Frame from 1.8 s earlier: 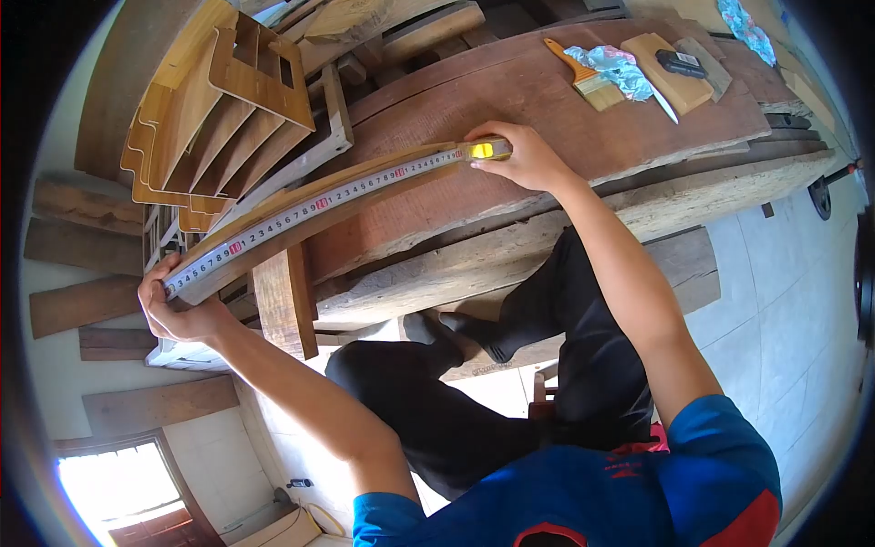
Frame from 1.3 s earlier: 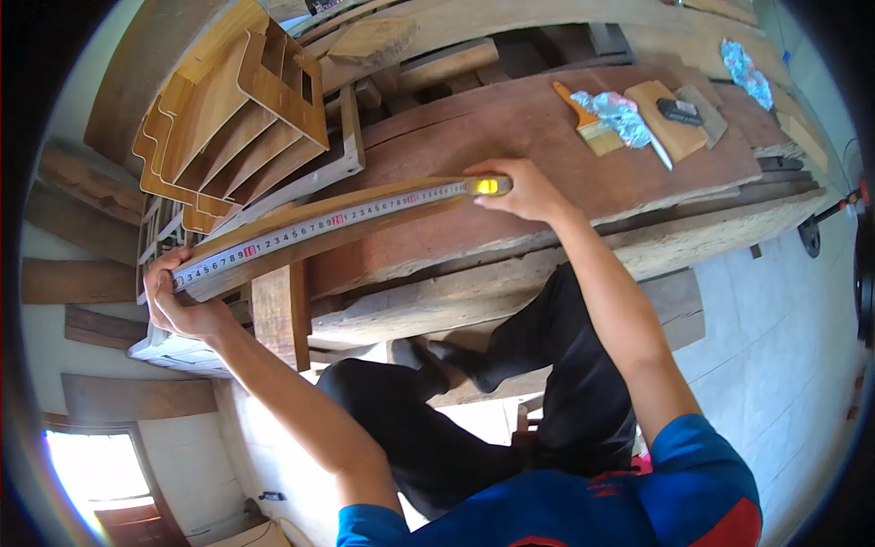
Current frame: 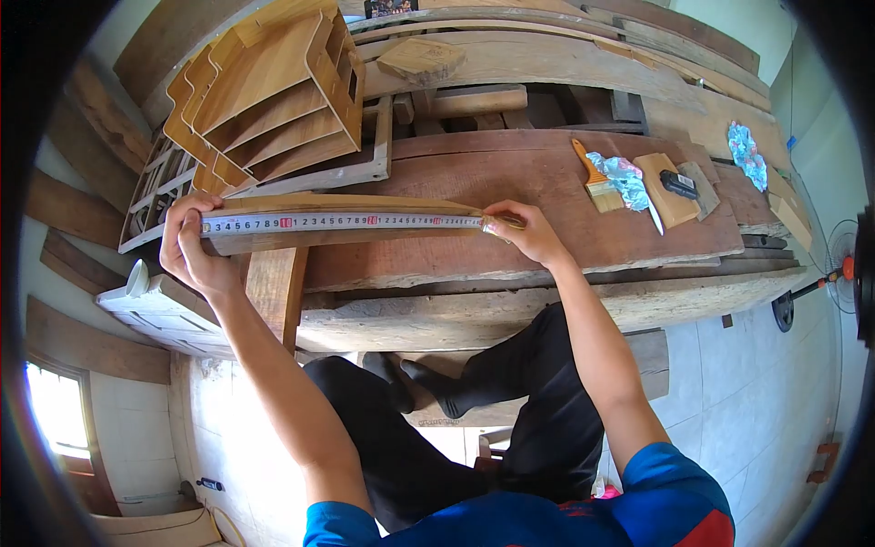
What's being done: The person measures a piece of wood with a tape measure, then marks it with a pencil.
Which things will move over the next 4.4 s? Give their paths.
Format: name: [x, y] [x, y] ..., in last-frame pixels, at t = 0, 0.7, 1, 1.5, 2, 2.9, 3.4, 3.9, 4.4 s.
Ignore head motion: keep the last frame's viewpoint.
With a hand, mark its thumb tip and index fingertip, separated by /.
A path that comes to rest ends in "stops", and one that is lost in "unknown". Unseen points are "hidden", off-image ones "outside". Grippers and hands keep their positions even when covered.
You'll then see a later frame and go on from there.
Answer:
wooden plank: [349, 230] [315, 222] [302, 206] [317, 196] [310, 208] [336, 203] [347, 201] stops
yellow tape measure: [503, 222] [510, 229] [521, 239] [517, 344] [500, 466] [470, 241] [478, 218] [480, 212] [476, 210]
left hand: [188, 220]/[207, 202] [172, 193]/[193, 192] [192, 187]/[199, 181] [258, 182]/[226, 136] [158, 204]/[196, 187] [185, 178]/[205, 181] [197, 159]/[212, 175] [203, 155]/[214, 169] [206, 155]/[214, 181]
right hand: [487, 228]/[483, 218] [495, 229]/[494, 218] [521, 223]/[514, 204] [506, 340]/[499, 318] [488, 477]/[484, 445] [467, 217]/[470, 210] [472, 191]/[474, 185] [474, 189]/[484, 183] [470, 188]/[481, 178]

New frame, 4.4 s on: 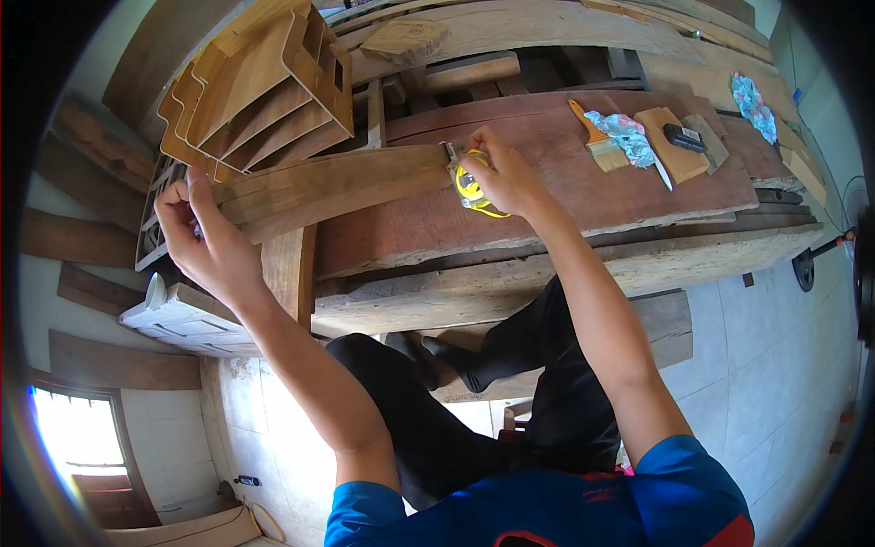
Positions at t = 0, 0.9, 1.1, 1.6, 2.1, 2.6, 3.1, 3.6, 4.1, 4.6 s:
wooden plank: [335, 186] [323, 204] [317, 210] [303, 190] [312, 174] [330, 203] [331, 206] [303, 263] [366, 240] [371, 229]
yellow tape measure: [472, 181] [474, 211] [508, 185] [414, 116] [372, 17] outside [368, 14] [426, 144] [527, 186] [551, 200]
left hand: [191, 168]/[203, 190] [175, 218]/[190, 202] [179, 225]/[194, 207] [257, 132]/[196, 156] [261, 165]/[213, 167] [302, 193]/[243, 148] [287, 189]/[233, 153] [229, 252]/[196, 155] [217, 212]/[206, 166] [186, 202]/[179, 171]
right hand: [461, 158]/[474, 148] [463, 197]/[480, 170] [512, 163]/[522, 164] [401, 152]/[414, 89] [330, 47]/outside [364, 42]/outside [319, 62]/outside [391, 191]/[406, 122] [507, 214]/[509, 171] [538, 214]/[544, 189]

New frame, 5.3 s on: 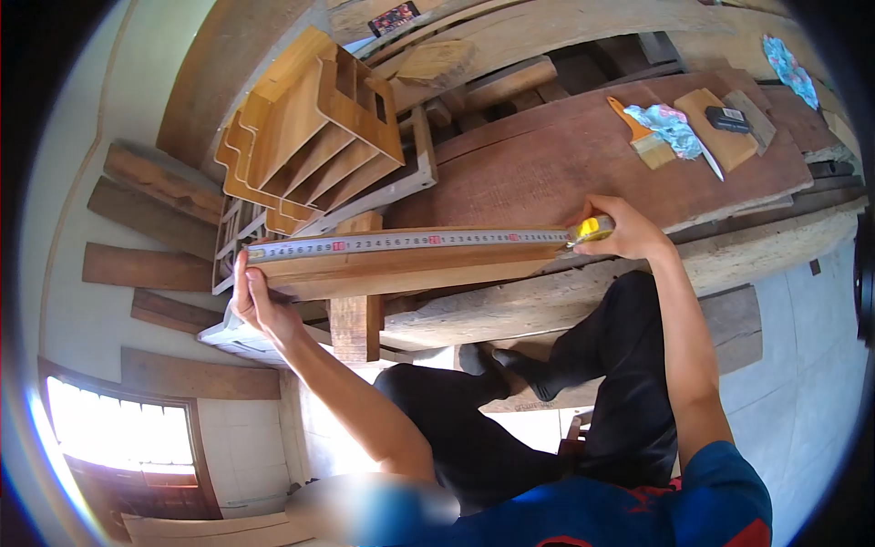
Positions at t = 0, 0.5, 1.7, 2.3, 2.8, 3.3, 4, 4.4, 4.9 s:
wooden plank: [403, 265] [400, 266] [421, 244] [561, 210] [559, 215] [553, 204] stops
yellow tape measure: [592, 230] [591, 239] [607, 218] [699, 173] [687, 169] [689, 167] [694, 175] [689, 163] [694, 159]
left hand: [246, 271]/[243, 247] [251, 269]/[246, 246] [263, 224]/[254, 202] [427, 206]/[421, 191] [430, 236]/[428, 220] [434, 229]/[423, 212] [435, 238]/[435, 232] [431, 228]/[429, 222] [429, 224]/[427, 221]
right hand: [580, 253]/[575, 219] [592, 241]/[576, 231] [585, 227]/[587, 199] [686, 194]/[685, 162] [674, 187]/[677, 161] [691, 191]/[667, 141] [675, 179]/[686, 157] [675, 166]/[685, 144] [673, 164]/[684, 142]

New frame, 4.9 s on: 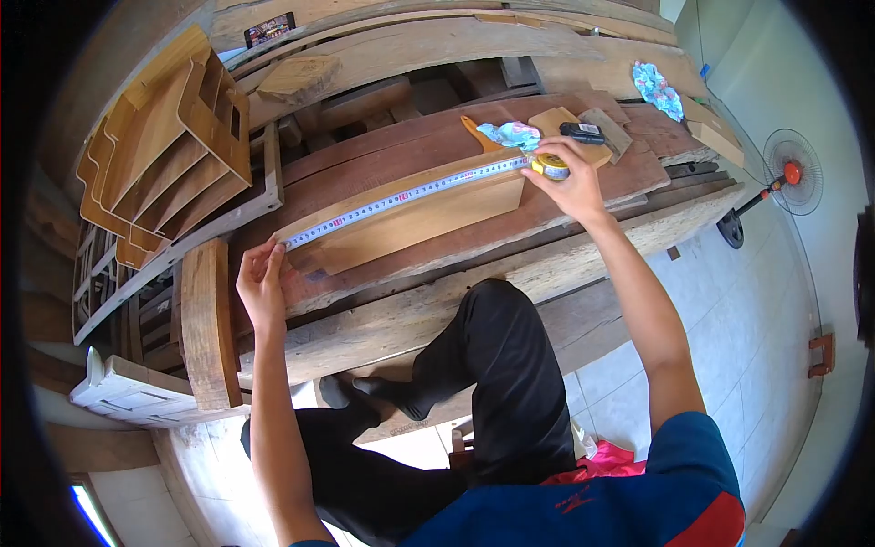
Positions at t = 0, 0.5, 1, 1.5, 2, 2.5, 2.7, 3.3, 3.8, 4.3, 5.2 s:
yellow tape measure: [550, 165] [542, 164] [545, 166] [545, 165] [544, 165] [545, 166] [543, 163] [549, 173] [548, 186] [541, 184] [540, 186]
left hand: [276, 247]/[274, 245] [278, 247]/[278, 251] [277, 248]/[278, 250] [277, 247]/[277, 246] [278, 246]/[276, 245] [277, 248]/[274, 236] [280, 252]/[277, 240] [284, 265]/[277, 249] [288, 269]/[282, 263] [287, 264]/[276, 255] [288, 266]/[274, 254]
right hand: [526, 172]/[539, 152] [528, 169]/[538, 144] [533, 171]/[539, 153] [534, 171]/[539, 151] [539, 174]/[537, 148] [532, 177]/[537, 153] [529, 173]/[535, 151] [531, 186]/[541, 162] [530, 197]/[539, 172] stops

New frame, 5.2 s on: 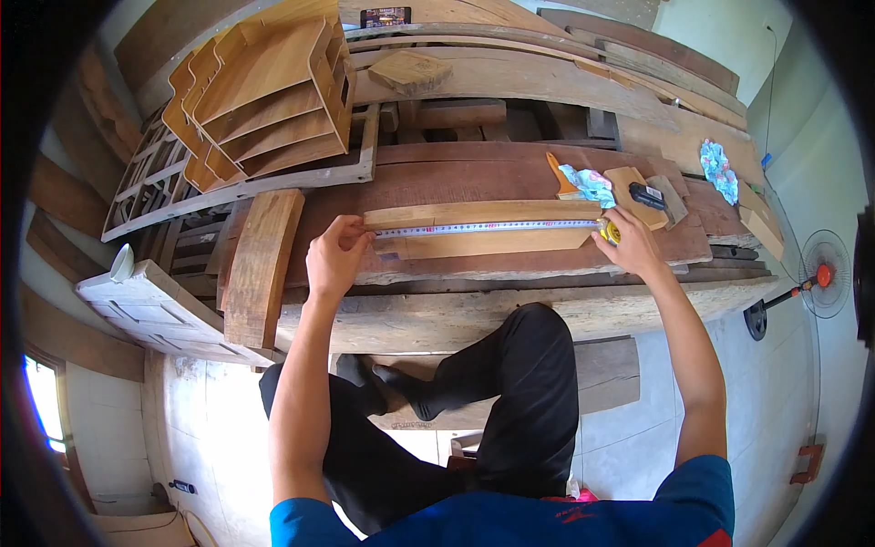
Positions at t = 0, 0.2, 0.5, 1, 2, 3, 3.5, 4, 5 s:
yellow tape measure: [610, 231] [610, 232] [614, 240] [600, 290] [605, 232] [597, 217] [596, 214] [597, 209] [466, 208]
left hand: [369, 235]/[358, 221] [367, 234]/[357, 223] [361, 229]/[354, 222] [362, 219]/[355, 205] [373, 224]/[367, 216] [375, 223]/[371, 219] [373, 224]/[371, 219] [374, 224]/[371, 220] [404, 230]/[401, 217]
right hand: [597, 234]/[604, 216] [596, 235]/[607, 219] [598, 241]/[611, 229] [596, 265]/[589, 280] [601, 217]/[606, 210] [589, 206]/[602, 183] [592, 211]/[604, 188] [590, 212]/[603, 185] [457, 223]/[456, 188]

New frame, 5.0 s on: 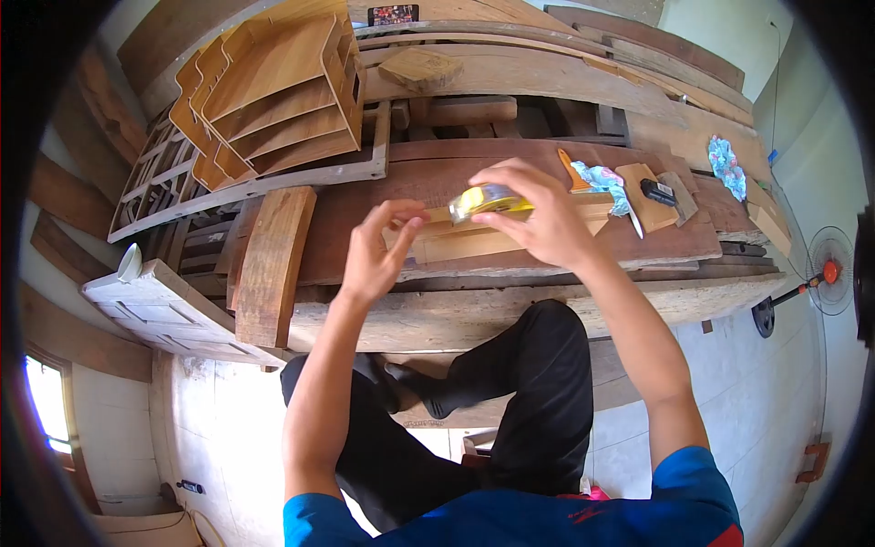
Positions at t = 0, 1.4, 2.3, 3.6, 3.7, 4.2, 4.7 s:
yellow tape measure: [487, 204] [635, 189] [633, 200] stops
left hand: [422, 226]/[419, 213] [185, 275]/[187, 279] [194, 272]/[193, 271] [178, 272]/[179, 277] [174, 274]/[176, 280] [355, 261]/[358, 253] [507, 377]/[522, 356]
right hand: [477, 218]/[476, 183] [628, 205]/[621, 180] [620, 188]/[618, 190] [617, 191]/[623, 190] [616, 191]/[624, 189] [618, 188]/[630, 185] [620, 183]/[629, 182]

